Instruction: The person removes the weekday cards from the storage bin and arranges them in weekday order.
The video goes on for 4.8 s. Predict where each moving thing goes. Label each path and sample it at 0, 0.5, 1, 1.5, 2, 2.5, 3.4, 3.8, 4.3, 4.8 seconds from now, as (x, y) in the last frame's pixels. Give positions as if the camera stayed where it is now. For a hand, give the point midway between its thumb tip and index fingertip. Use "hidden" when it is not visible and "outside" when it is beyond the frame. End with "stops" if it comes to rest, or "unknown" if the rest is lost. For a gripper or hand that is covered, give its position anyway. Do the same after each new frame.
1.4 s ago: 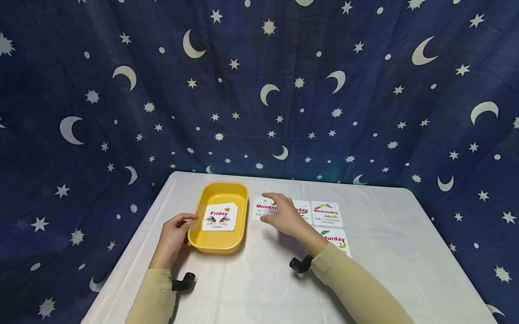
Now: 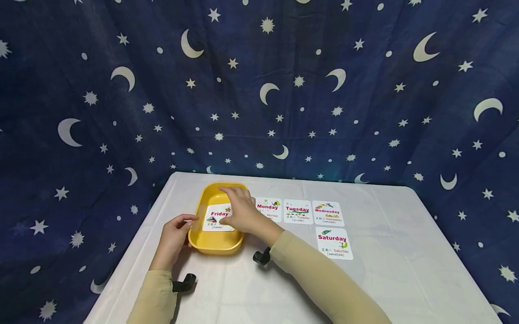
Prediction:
right hand: (220, 204) (211, 212) (211, 215) (212, 217) (214, 218) (214, 219) (215, 218) (215, 219) (217, 211) (221, 211)

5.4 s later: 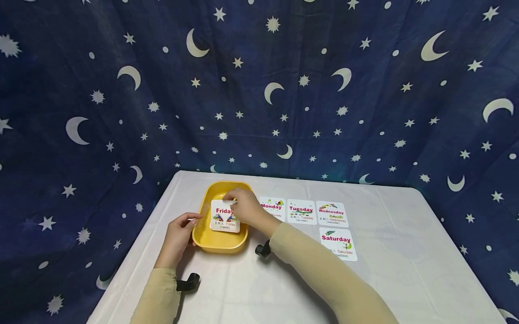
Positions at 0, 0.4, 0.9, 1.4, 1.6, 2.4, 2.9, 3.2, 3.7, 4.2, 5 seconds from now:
Friday flashcard: (225, 216) (227, 214) (236, 215) (250, 221) (258, 222) (284, 232) (295, 240) (297, 242) (301, 242) stops
right hand: (228, 203) (232, 201) (243, 202) (257, 207) (264, 208) (291, 219) (301, 228) (303, 229) stops

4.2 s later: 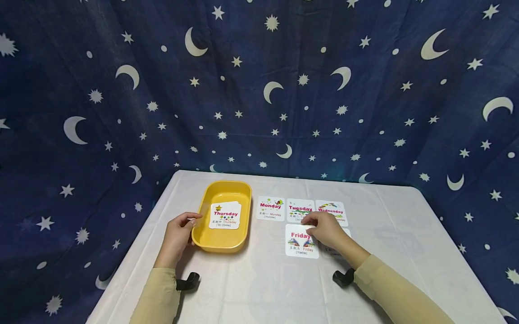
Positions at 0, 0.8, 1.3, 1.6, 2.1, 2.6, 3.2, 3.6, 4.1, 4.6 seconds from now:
right hand: (306, 230) (307, 228) (307, 223) (302, 216) (288, 212) (270, 209) (251, 209) (238, 210) (223, 214) (216, 215)

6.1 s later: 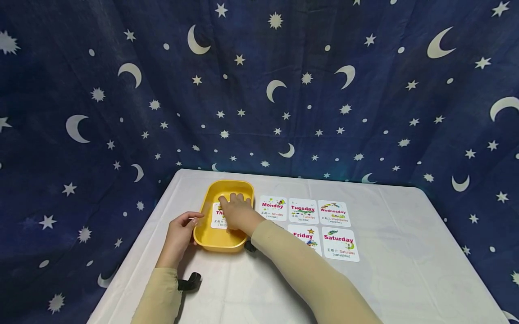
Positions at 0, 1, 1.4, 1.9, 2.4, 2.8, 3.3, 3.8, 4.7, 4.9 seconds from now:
right hand: (225, 218) (227, 220) (226, 219) (225, 219) (227, 213) (227, 214) (227, 211) (229, 209) stops

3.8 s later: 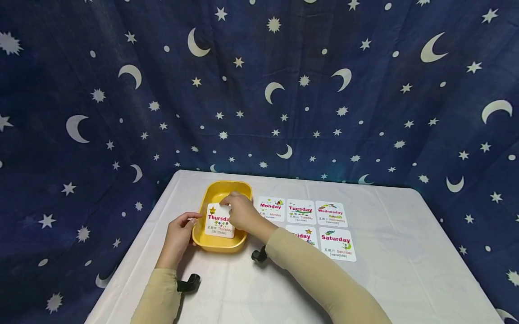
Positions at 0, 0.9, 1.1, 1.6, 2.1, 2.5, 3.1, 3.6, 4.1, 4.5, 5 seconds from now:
Thursday flashcard: (220, 221) (220, 221) (220, 221) (227, 221) (240, 223) (253, 227) (266, 236) stops
right hand: (227, 210) (227, 207) (228, 207) (235, 207) (249, 209) (261, 212) (274, 221) (274, 224) (277, 227) stops

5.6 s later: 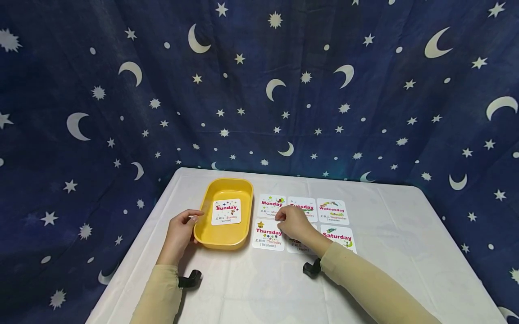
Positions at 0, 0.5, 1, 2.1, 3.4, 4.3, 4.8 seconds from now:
right hand: (280, 226) (279, 218) (272, 210) (243, 204) (220, 216) (226, 213) (226, 217)

